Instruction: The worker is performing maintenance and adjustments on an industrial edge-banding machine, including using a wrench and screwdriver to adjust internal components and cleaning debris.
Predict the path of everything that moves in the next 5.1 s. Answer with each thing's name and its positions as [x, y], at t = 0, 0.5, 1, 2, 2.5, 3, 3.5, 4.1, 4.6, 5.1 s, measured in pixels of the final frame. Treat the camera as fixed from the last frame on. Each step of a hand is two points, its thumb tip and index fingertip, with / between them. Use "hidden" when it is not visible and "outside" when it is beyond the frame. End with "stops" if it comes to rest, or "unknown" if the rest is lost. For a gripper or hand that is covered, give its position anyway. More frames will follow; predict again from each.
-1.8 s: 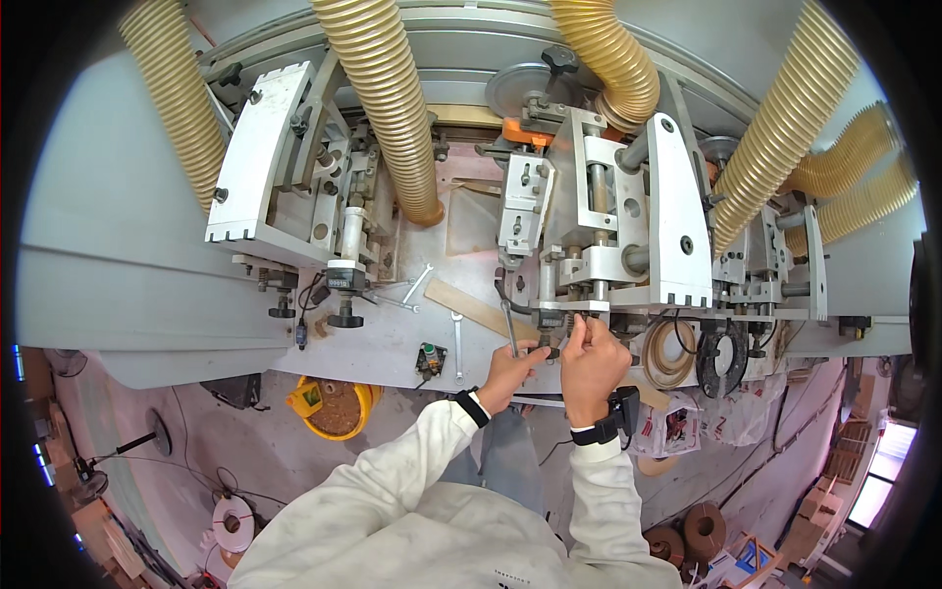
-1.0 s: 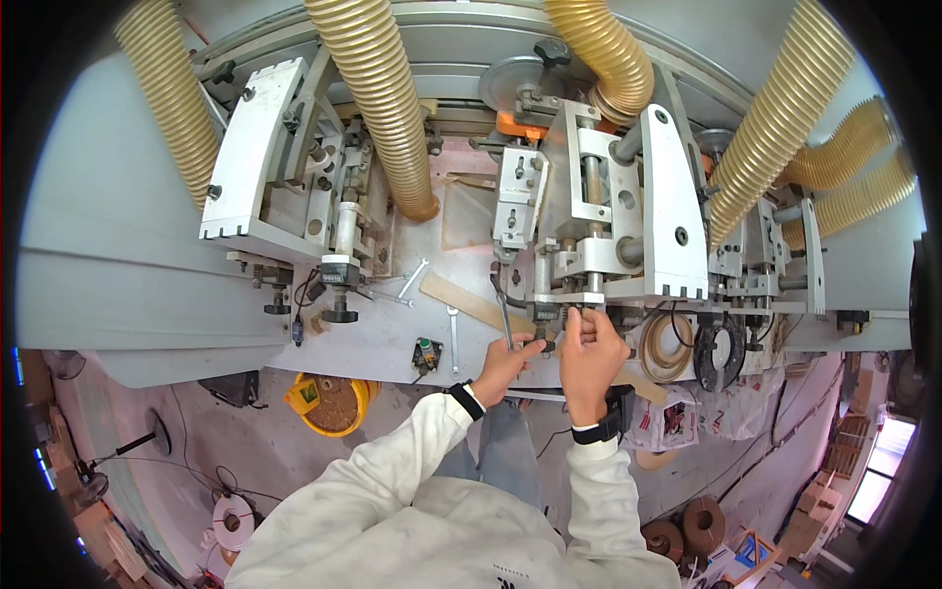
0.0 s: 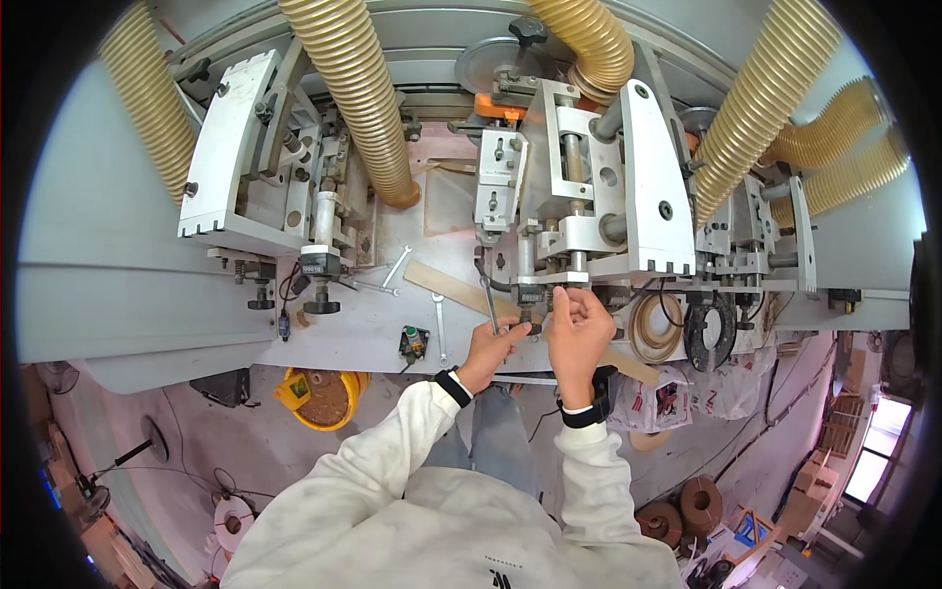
silver combination wrench: [492, 308] [492, 309] [492, 309] [524, 276] [518, 270] [542, 317] [623, 367] [598, 326] [612, 302] [603, 294]
left hand: [528, 326]/[522, 325] [529, 327]/[522, 326] [530, 327]/[522, 326] [556, 288]/[560, 298] [562, 288]/[562, 296] [529, 340]/[527, 323] [550, 291]/[561, 293] [558, 290]/[567, 301] [559, 291]/[570, 297] [557, 288]/[569, 294]
right hand: [562, 291]/[562, 298] [562, 292]/[559, 301] [564, 289]/[564, 299] [565, 292]/[575, 298] [563, 293]/[582, 303] [552, 333]/[556, 320] [624, 366]/[619, 364] [599, 336]/[598, 329] [643, 305]/[634, 302] [640, 297]/[636, 300]

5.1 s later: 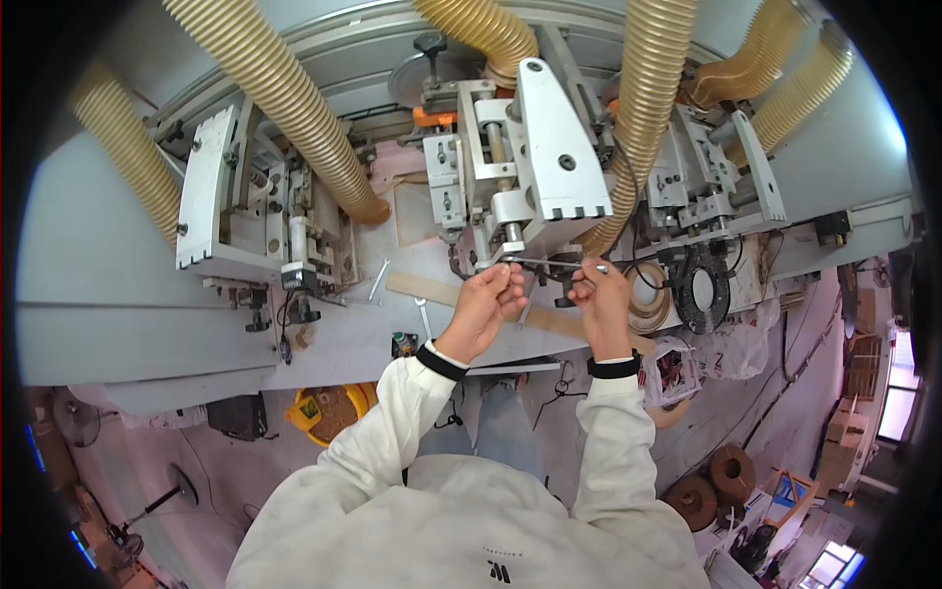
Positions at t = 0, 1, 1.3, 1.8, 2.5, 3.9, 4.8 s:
silver combination wrench: [556, 264] [578, 300] [553, 284] [548, 276] hidden [546, 269] [540, 266]
left hand: [507, 265]/[521, 269] [529, 303]/[530, 298] [525, 296]/[520, 290] [532, 278]/[529, 279] [532, 282]/[533, 280] [516, 298]/[517, 294] [518, 294]/[519, 294]
right hand: [593, 260]/[590, 264] [595, 310]/[591, 313] [568, 288]/[567, 289] [557, 275]/[560, 277] [558, 271]/[570, 274] [533, 282]/[525, 286] [531, 281]/[526, 288]

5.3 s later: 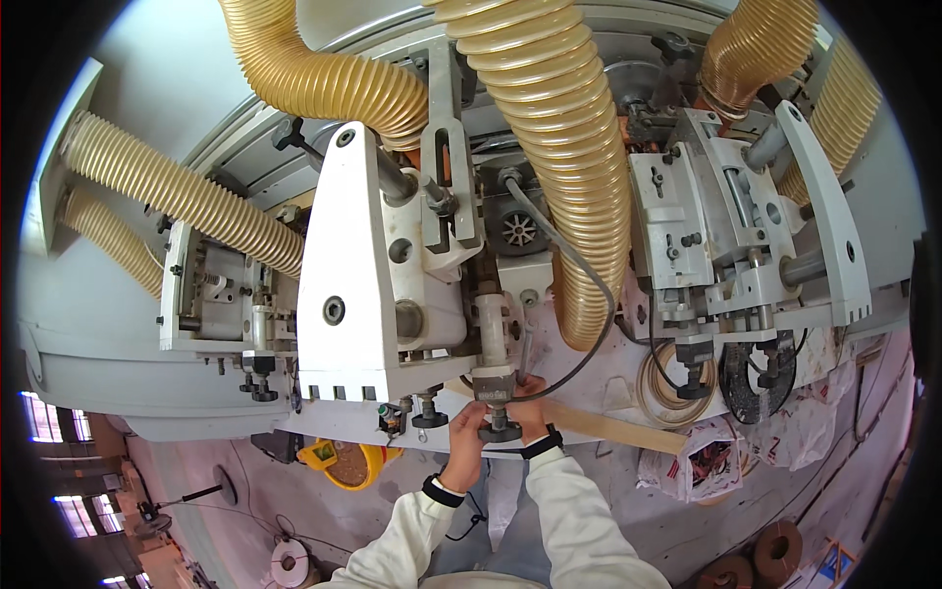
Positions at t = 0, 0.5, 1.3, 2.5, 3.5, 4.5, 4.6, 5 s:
silver combination wrench: [525, 358] [534, 355] [537, 358] [584, 416] [585, 422] stops
left hand: [482, 412]/[489, 407] [494, 387]/[500, 382] [506, 388]/[511, 380] [513, 390]/[515, 380] [512, 386]/[516, 374] [511, 394]/[516, 381] stops
right hand: [503, 372]/[497, 383] [503, 374]/[501, 377] [510, 373]/[511, 379] [566, 435]/[570, 441] [568, 444]/[570, 451] stops

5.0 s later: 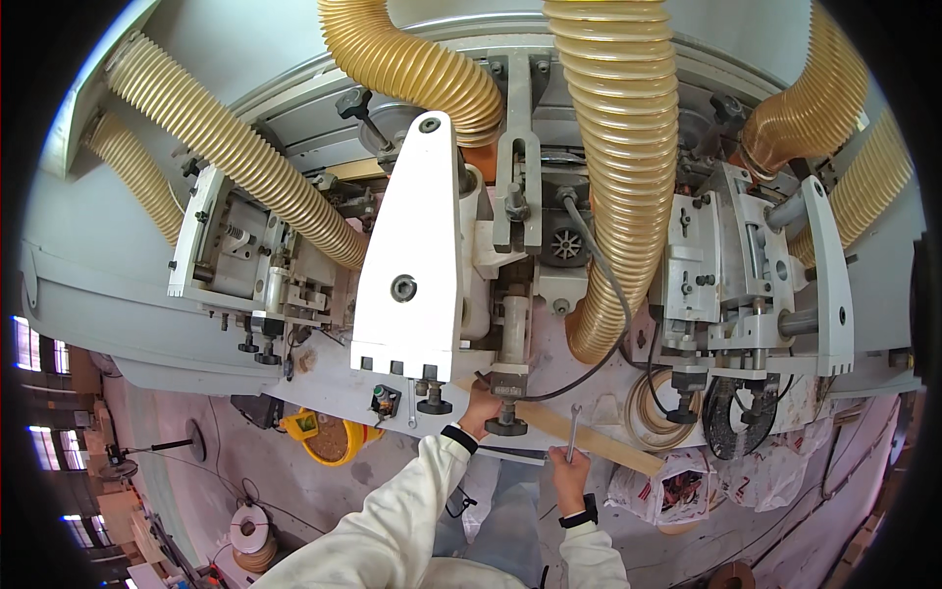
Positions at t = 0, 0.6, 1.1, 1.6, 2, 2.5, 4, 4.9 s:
silver combination wrench: [573, 434] [548, 419] [522, 395] [522, 398] [524, 406] [535, 390] [544, 380] [543, 468]
left hand: [509, 393]/[515, 381] [498, 376]/[503, 364] [492, 370]/[493, 368] [493, 393]/[497, 384] [496, 394]/[496, 388] [481, 385]/[487, 376] [491, 378]/[491, 372] [427, 486]/[428, 481]
right hand: [552, 449]/[554, 456] [550, 428]/[549, 434] [534, 410]/[532, 410] [525, 415]/[527, 403] [521, 404]/[518, 398] [561, 381]/[551, 394] [567, 368]/[557, 375] [533, 467]/[529, 466]

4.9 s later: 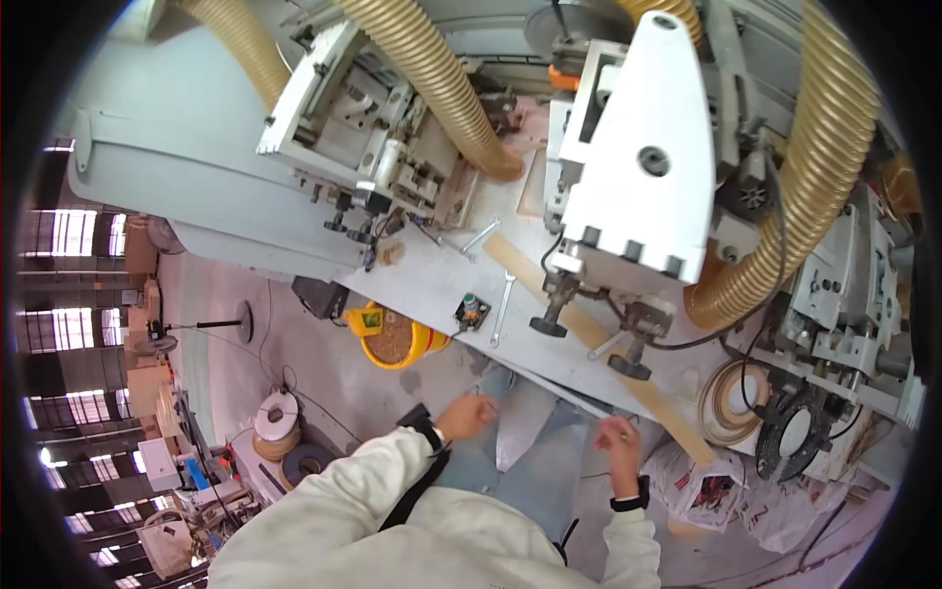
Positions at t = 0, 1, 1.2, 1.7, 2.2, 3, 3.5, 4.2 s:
silver combination wrench: [617, 426] [536, 315] [536, 315] [536, 315] hidden hidden hidden hidden
yellow corrugated dust hose: [434, 71] [377, 45] [362, 68] [329, 77] [298, 106] [284, 121] [289, 135] [285, 129]
left hand: [493, 413]/[494, 408] [447, 147]/[455, 130] [417, 194]/[433, 173] [382, 239]/[407, 206] [367, 263]/[392, 233] [364, 255]/[384, 235] [367, 256]/[397, 235] [361, 259]/[400, 235]
right hand: [608, 422]/[604, 419] [516, 355]/[533, 349] [518, 357]/[529, 350] [509, 336]/[513, 331] [466, 94]/[473, 90] [499, 81]/[494, 80] [498, 157]/[512, 157] [474, 157]/[476, 156]

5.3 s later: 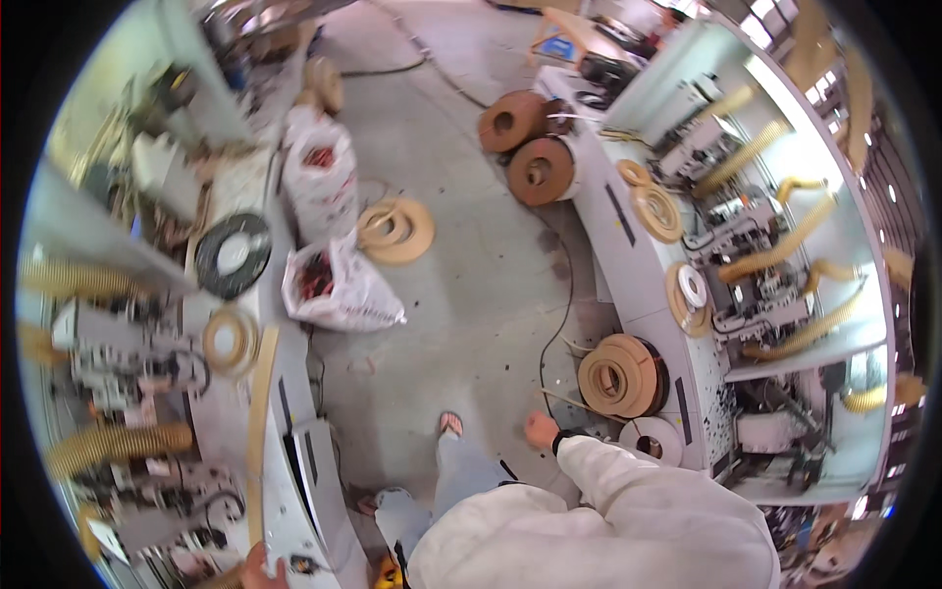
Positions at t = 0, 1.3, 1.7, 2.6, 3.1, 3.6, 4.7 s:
brass air blow gun with long nozzle: hidden [621, 144] [621, 144] [606, 283] [550, 487] [417, 565] [250, 586]
left hand: [277, 559]/[267, 552] [431, 255]/[426, 264] [532, 196]/[525, 203] [554, 334]/[541, 338] [533, 519]/[527, 511] outside/[444, 587] [196, 585]/[178, 572]
right hand: [525, 424]/[531, 423] [594, 203]/[591, 207] [600, 148]/[604, 155] [562, 193]/[562, 198] [577, 404]/[568, 404] [435, 558]/[423, 551] outside

